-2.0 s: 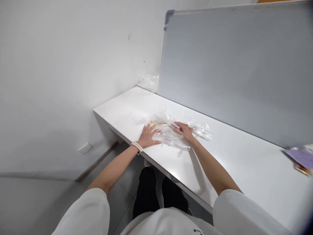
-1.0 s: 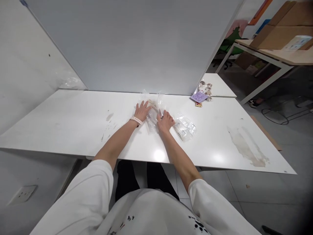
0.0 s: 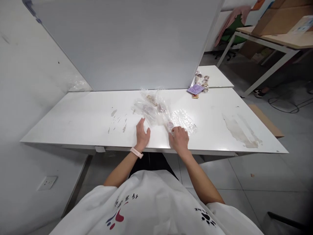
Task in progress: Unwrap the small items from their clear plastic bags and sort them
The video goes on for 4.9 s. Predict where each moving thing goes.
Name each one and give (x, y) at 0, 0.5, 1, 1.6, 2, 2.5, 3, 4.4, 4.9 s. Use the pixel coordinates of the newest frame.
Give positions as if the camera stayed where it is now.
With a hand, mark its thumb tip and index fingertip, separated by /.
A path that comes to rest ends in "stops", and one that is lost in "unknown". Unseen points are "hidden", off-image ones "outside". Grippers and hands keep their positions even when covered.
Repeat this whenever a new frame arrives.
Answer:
clear plastic wrap: (182, 122) (180, 125) (180, 130) (177, 133) (176, 132) (171, 140) (171, 139) (142, 142) (111, 131)
small round badge: hidden hidden hidden (155, 131) (155, 132) (170, 128) (202, 91) hidden hidden
left hand: (148, 128)/(146, 119) (166, 135)/(169, 131) (160, 134)/(161, 127) (152, 130)/(148, 121) (149, 136)/(153, 131) (147, 132)/(150, 127) (146, 130)/(149, 128) (142, 138)/(142, 135) unknown
right hand: (172, 133)/(172, 132) (172, 130)/(175, 131) (163, 140)/(160, 138) (153, 141)/(151, 134) (156, 139)/(158, 130) (171, 125)/(171, 120) (199, 92)/(203, 89) (135, 151)/(133, 135) (161, 115)/(167, 108)

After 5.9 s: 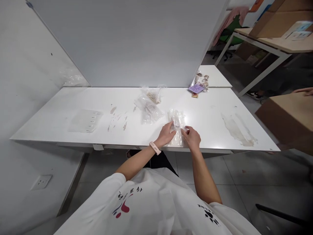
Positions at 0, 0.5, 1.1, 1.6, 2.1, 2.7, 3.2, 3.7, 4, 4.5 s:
clear plastic wrap: (177, 127) (175, 127) (178, 127) (185, 130) stops
small red card packet: (176, 123) (166, 123) (164, 124) (170, 124) (172, 124) (179, 118) (214, 101) (213, 87) (211, 82) (205, 82)
purple card packet: (197, 89) (197, 89) (197, 89) (197, 89) (197, 89) (197, 89) (197, 89) (197, 86) (198, 81) hidden
left hand: (176, 132)/(175, 122) (166, 125)/(166, 122) (168, 129)/(162, 119) (168, 131)/(168, 124) (153, 124)/(148, 115) (180, 126)/(174, 116) (194, 118)/(193, 119) (200, 94)/(207, 95) (206, 88)/(209, 90) (201, 86)/(199, 85)
right hand: (183, 130)/(185, 128) (181, 123)/(180, 126) (192, 123)/(190, 125) (190, 131)/(188, 131) (161, 138)/(157, 135) (179, 123)/(178, 118) (211, 100)/(218, 98) (205, 91)/(214, 85) (209, 84)/(213, 81) (202, 76)/(197, 82)

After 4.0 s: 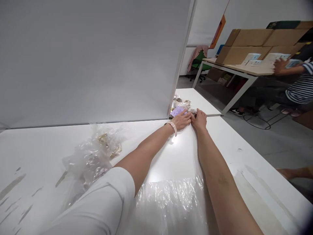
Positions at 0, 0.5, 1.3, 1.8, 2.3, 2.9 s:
clear plastic wrap: (169, 208) (169, 208) (169, 208) (169, 208) (182, 221) outside
small red card packet: (194, 112) (186, 112) (174, 112) (178, 116) hidden hidden
left hand: (189, 122)/(193, 124) (183, 116)/(181, 114) (180, 141)/(181, 133) (178, 129)/(180, 126) outside/(177, 216) outside
right hand: (192, 114)/(196, 109) (181, 106)/(177, 111) (177, 110)/(175, 114) (182, 113)/(178, 114) (231, 216)/(218, 184) outside

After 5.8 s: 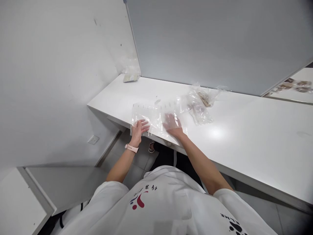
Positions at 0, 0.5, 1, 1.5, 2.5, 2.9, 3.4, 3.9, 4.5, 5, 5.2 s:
clear plastic wrap: (157, 120) (156, 120) (149, 117) (146, 110) (162, 109) stops
clear plastic wrap: hidden hidden hidden hidden hidden (209, 127) (198, 133) (213, 127) (221, 134) stops
long plastic-wrapped bundle: (199, 111) (199, 111) (195, 108) (201, 113) (227, 127) (255, 133) (272, 137) stops
left hand: (142, 119)/(146, 121) (150, 128)/(145, 118) (137, 127)/(147, 124) (132, 108)/(136, 109) (220, 152)/(226, 146) (215, 155)/(222, 150) (195, 133)/(186, 123) (216, 139)/(217, 134) (207, 142)/(204, 127) (229, 145)/(232, 136) (224, 148)/(231, 145)

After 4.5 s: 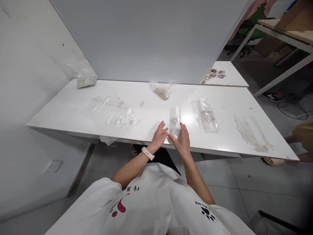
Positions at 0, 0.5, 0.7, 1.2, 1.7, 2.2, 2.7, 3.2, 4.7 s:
clear plastic wrap: (175, 122) (178, 121) (178, 121) (170, 123) (174, 126) (176, 127) (161, 125) (161, 126) (169, 126)
round badge in clear sleeve: hidden hidden hidden hidden hidden (185, 116) (185, 116) (171, 111) (181, 107)
left hand: (167, 132)/(163, 120) (180, 130)/(183, 122) (181, 133)/(185, 129) (162, 122)/(159, 112) (163, 123)/(172, 116) (174, 124)/(174, 113) (160, 128)/(160, 121) (159, 128)/(158, 120) (154, 127)/(154, 119)
right hand: (169, 134)/(179, 123) (177, 136)/(188, 124) (190, 131)/(187, 128) (192, 132)/(188, 129) (180, 148)/(176, 145) (185, 125)/(187, 120) (168, 128)/(164, 120) (177, 130)/(172, 122) (204, 128)/(207, 120)

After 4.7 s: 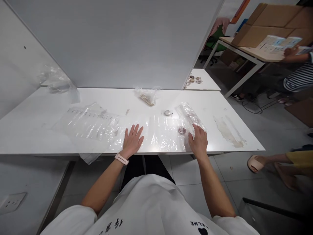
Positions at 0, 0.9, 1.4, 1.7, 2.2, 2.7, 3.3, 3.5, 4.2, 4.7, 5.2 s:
clear plastic wrap: (159, 134) (159, 134) (159, 134) (159, 134) (154, 134) (161, 139) (114, 134) (97, 134) (100, 128) stops
plastic-wrapped gold item: (147, 99) (147, 99) (147, 99) (147, 99) (147, 99) (147, 99) (147, 99) (147, 99) (148, 102) (155, 125) (153, 133)
round badge in clear sleeve: (168, 113) (163, 112) (185, 97) (196, 89) (191, 96) stops
left hand: (143, 136)/(142, 127) (141, 137)/(141, 128) (141, 137)/(141, 128) (141, 137)/(142, 128) (116, 139)/(110, 133) (127, 145)/(115, 137) (72, 116)/(74, 113) (49, 116)/(51, 116) (112, 126)/(108, 119) (139, 128)/(143, 123) (142, 138)/(142, 135)
right hand: (191, 132)/(193, 124) (165, 115)/(162, 111) (172, 105)/(168, 100) (192, 92)/(196, 89) (177, 138)/(179, 130) (189, 149)/(198, 145) (147, 153)/(149, 157) (135, 144)/(134, 145) (153, 109)/(152, 107) (167, 131)/(178, 121) (155, 178)/(153, 178)

